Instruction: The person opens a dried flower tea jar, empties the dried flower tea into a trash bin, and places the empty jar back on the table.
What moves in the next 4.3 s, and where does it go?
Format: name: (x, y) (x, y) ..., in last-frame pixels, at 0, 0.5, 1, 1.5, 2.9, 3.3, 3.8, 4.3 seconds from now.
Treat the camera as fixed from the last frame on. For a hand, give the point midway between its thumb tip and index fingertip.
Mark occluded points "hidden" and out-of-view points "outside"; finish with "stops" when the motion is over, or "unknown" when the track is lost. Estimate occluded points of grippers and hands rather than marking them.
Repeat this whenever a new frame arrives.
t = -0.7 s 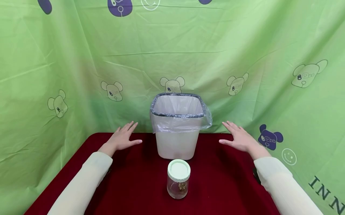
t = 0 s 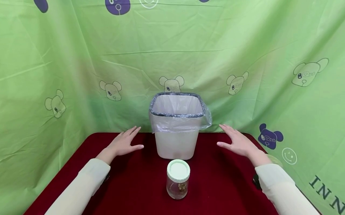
left hand: (144, 137) (147, 142) (154, 148) (163, 153) (180, 171) (182, 173) stops

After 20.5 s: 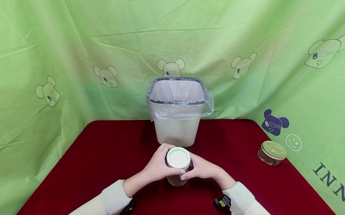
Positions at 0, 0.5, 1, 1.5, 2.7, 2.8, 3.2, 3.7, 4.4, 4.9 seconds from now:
pale green jar lid: (178, 158) (178, 156) (171, 150) (162, 145) (159, 156) (158, 157) (158, 158) stops
left hand: (184, 162) (184, 161) (177, 153) (167, 147) (162, 160) (162, 161) (161, 163) (160, 164) (160, 160) (157, 138)

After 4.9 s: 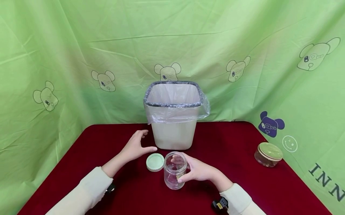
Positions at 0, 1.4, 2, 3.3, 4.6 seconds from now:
clear glass jar with dried flower tea: (175, 171) (175, 171) hidden (175, 172) (203, 145)
left hand: (154, 141) (145, 94) (150, 91) stops

